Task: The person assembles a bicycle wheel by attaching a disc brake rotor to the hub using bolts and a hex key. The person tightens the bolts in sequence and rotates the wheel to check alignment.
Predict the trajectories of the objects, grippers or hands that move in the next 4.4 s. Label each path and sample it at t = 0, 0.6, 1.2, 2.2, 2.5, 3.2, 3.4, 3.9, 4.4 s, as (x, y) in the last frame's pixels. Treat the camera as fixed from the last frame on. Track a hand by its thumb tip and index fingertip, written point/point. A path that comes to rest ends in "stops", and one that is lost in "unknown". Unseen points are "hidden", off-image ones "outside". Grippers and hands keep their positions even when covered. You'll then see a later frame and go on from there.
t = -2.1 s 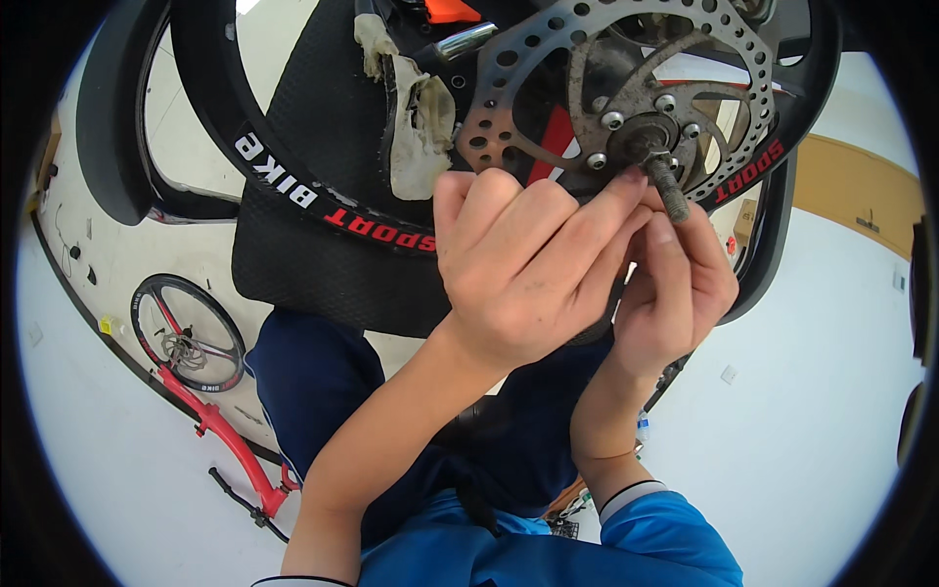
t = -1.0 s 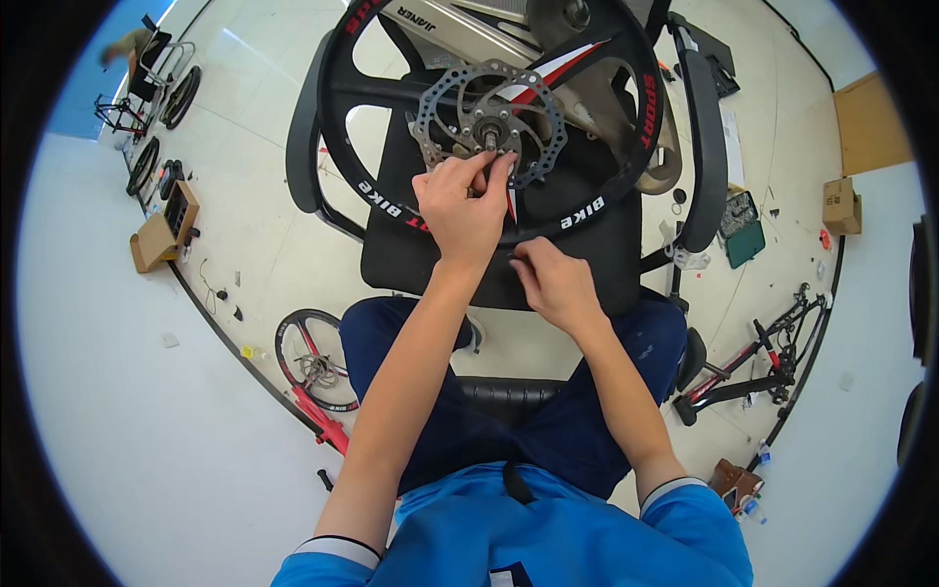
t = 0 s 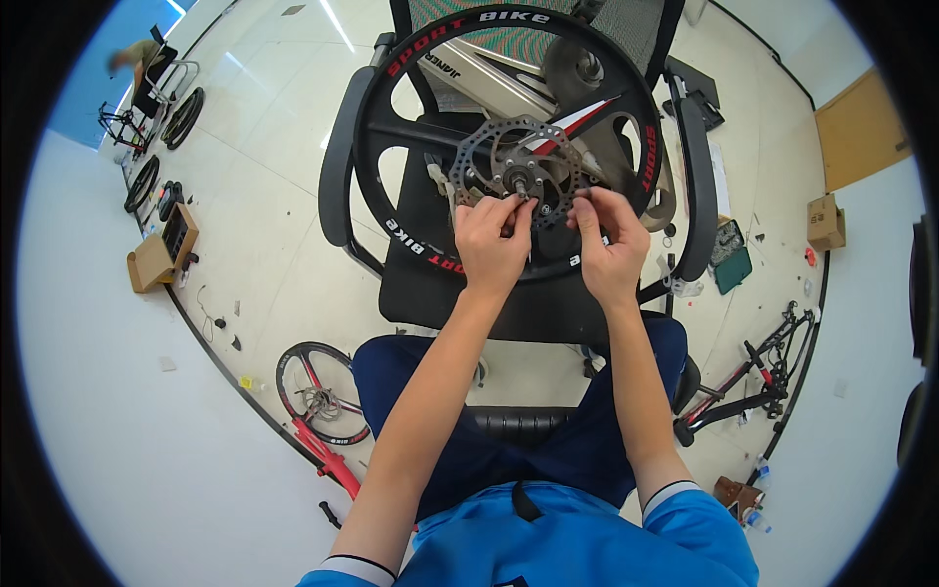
black hex key: (575, 201) (536, 203) (541, 190) (521, 230) (528, 235) (522, 230) (517, 227) (512, 220) (507, 213)
left hand: (530, 205)/(523, 201) (522, 209)/(519, 200) (528, 208)/(524, 203) (515, 229)/(510, 220) (523, 220)/(517, 217) (515, 213)/(507, 207) (515, 213)/(507, 205) (514, 209)/(504, 209) (505, 224)/(500, 206)
right hand: (573, 206)/(576, 197) (544, 211)/(541, 198) (561, 192)/(572, 175) (504, 242)/(496, 247) (520, 251)/(517, 260) (474, 255)/(469, 241) (475, 262)/(475, 244) (470, 262)/(489, 219) (496, 257)/(491, 261)

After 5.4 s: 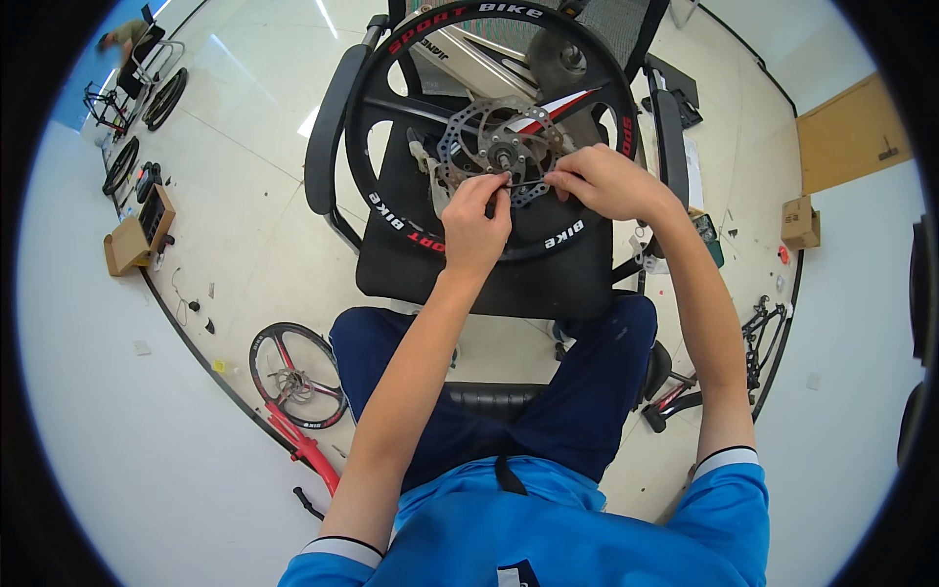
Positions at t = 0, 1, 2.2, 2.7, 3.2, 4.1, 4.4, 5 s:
black hex key: (530, 182) (521, 169) (498, 214) (508, 204) (522, 179) (518, 201) (495, 208) (525, 184)
left hand: (503, 187)/(505, 174) (494, 180)/(495, 170) (490, 182)/(490, 180) (482, 185)/(483, 175) (491, 182)/(492, 172) stops
right hand: (548, 179)/(566, 192) (549, 167)/(550, 164) (466, 227)/(460, 238) (519, 221)/(532, 238) (545, 184)/(566, 193) (532, 218)/(539, 222) (491, 229)/(492, 229) (550, 189)/(552, 186)

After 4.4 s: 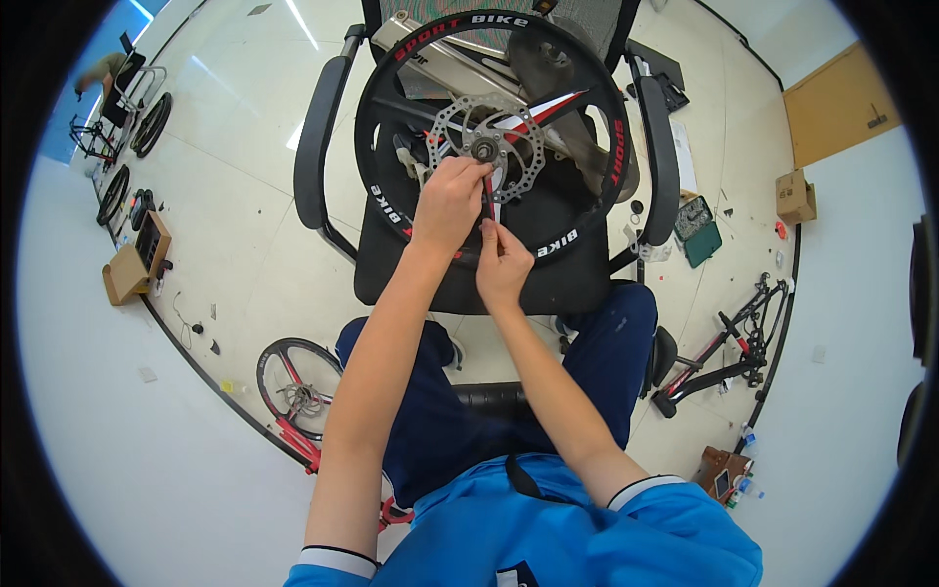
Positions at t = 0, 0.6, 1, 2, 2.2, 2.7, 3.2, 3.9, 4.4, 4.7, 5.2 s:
black hex key: (489, 203) (516, 176) (494, 150) (475, 159) (485, 156) (499, 151) (495, 155) (494, 158) (494, 145) (490, 159) (495, 153)
left hand: (479, 178)/(485, 169) (482, 182)/(482, 172) (488, 174)/(484, 171) (489, 173)/(482, 181) (495, 175)/(487, 179) (493, 172)/(484, 179) (491, 174)/(484, 171) (492, 172)/(484, 176) (498, 167)/(488, 173) (497, 172)/(488, 178) (493, 173)/(484, 173)
right hand: (487, 224)/(487, 225) (541, 178)/(542, 176) (511, 130)/(512, 119) (479, 140)/(477, 125) (480, 134)/(484, 120) (511, 130)/(516, 127) (507, 132)/(511, 125) (504, 134)/(512, 123) (492, 126)/(492, 112) (493, 141)/(493, 130) (498, 133)/(508, 124)

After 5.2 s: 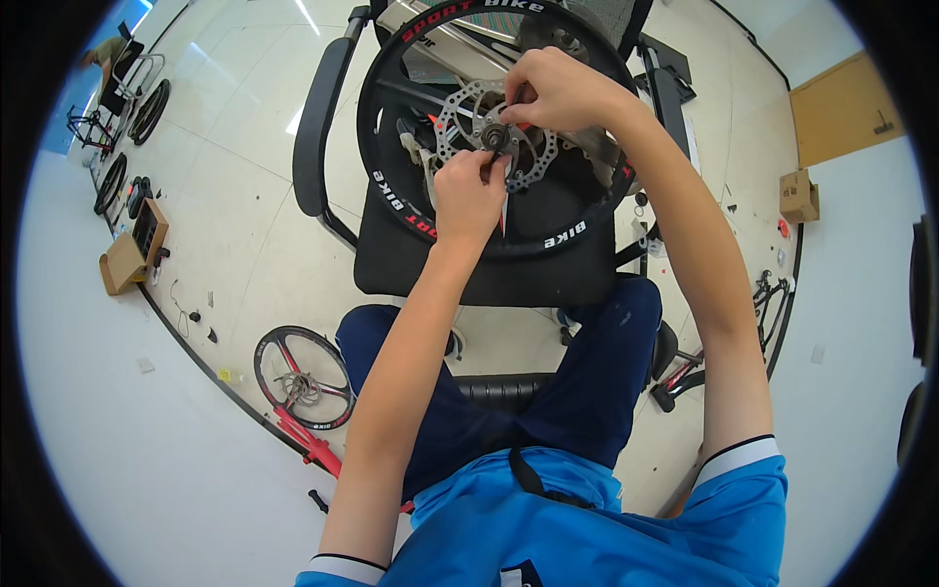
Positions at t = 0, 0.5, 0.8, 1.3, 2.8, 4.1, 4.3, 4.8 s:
black hex key: (505, 138) (503, 140) (501, 143) (502, 136) (517, 145) (495, 181) (509, 148) (497, 141)
left hand: (502, 158)/(493, 158) (497, 160)/(490, 159) (495, 163)/(488, 160) (496, 159)/(489, 159) (498, 160)/(493, 158) (475, 164)/(479, 155) (492, 163)/(488, 162) (492, 163)/(484, 168)
right hand: (509, 116)/(519, 108) (515, 121)/(525, 112) (508, 123)/(515, 110) (506, 113)/(513, 102) (536, 135)/(544, 131) (517, 200)/(517, 198) (537, 142)/(537, 137) (515, 126)/(515, 118)

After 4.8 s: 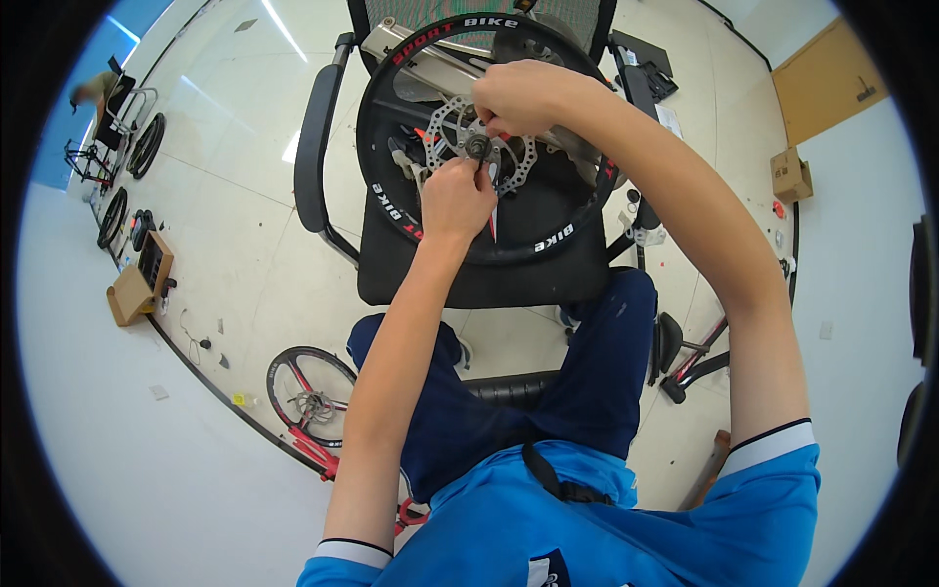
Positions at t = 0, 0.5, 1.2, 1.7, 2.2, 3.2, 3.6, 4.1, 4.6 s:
black hex key: (486, 147) (491, 144) (498, 144) (512, 161) (494, 205) (492, 142) (488, 143) (490, 142) (510, 158)
right hand: (501, 131)/(501, 123) (499, 128)/(507, 115) (517, 127)/(520, 120) (534, 158)/(540, 155) (493, 219)/(493, 220) (507, 125)/(510, 119) (503, 124)/(510, 117) (508, 120)/(511, 114) (534, 153)/(538, 145)

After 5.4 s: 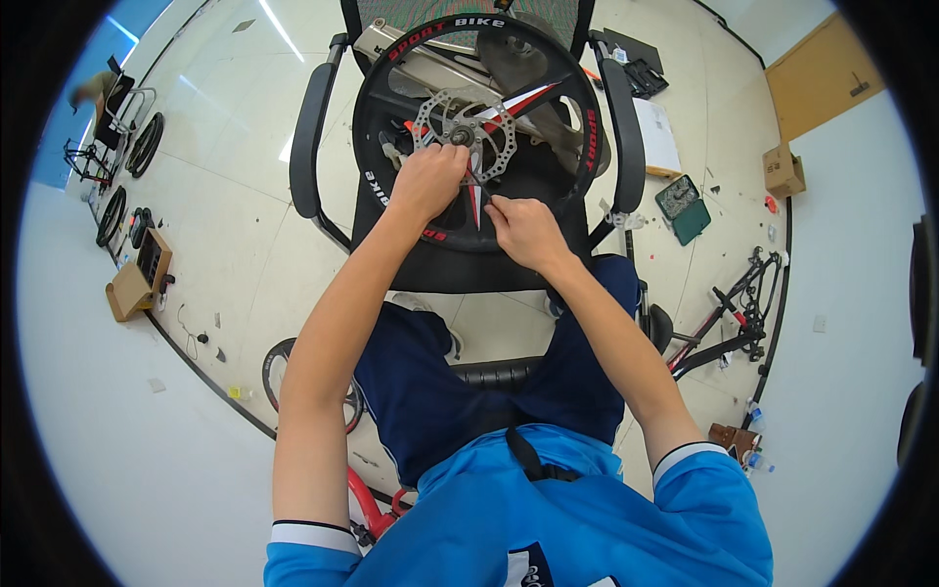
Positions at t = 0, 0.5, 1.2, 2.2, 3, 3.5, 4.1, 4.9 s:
black hex key: (480, 183) (478, 190) (477, 132) (487, 154) (488, 185) (481, 184) (481, 173) (488, 156)
left hand: (451, 168)/(454, 160) (458, 169)/(457, 166) (467, 155)/(456, 162) (462, 172)/(458, 166) (467, 166)/(454, 168) (451, 172)/(452, 161) (438, 206)/(395, 204) (439, 212)/(395, 204)
right hand: (490, 209)/(497, 213) (488, 216)/(492, 221) (501, 118)/(497, 116) (511, 152)/(515, 152) (502, 205)/(498, 215) (491, 208)/(485, 217) (481, 177)/(494, 206) (506, 157)/(533, 148)

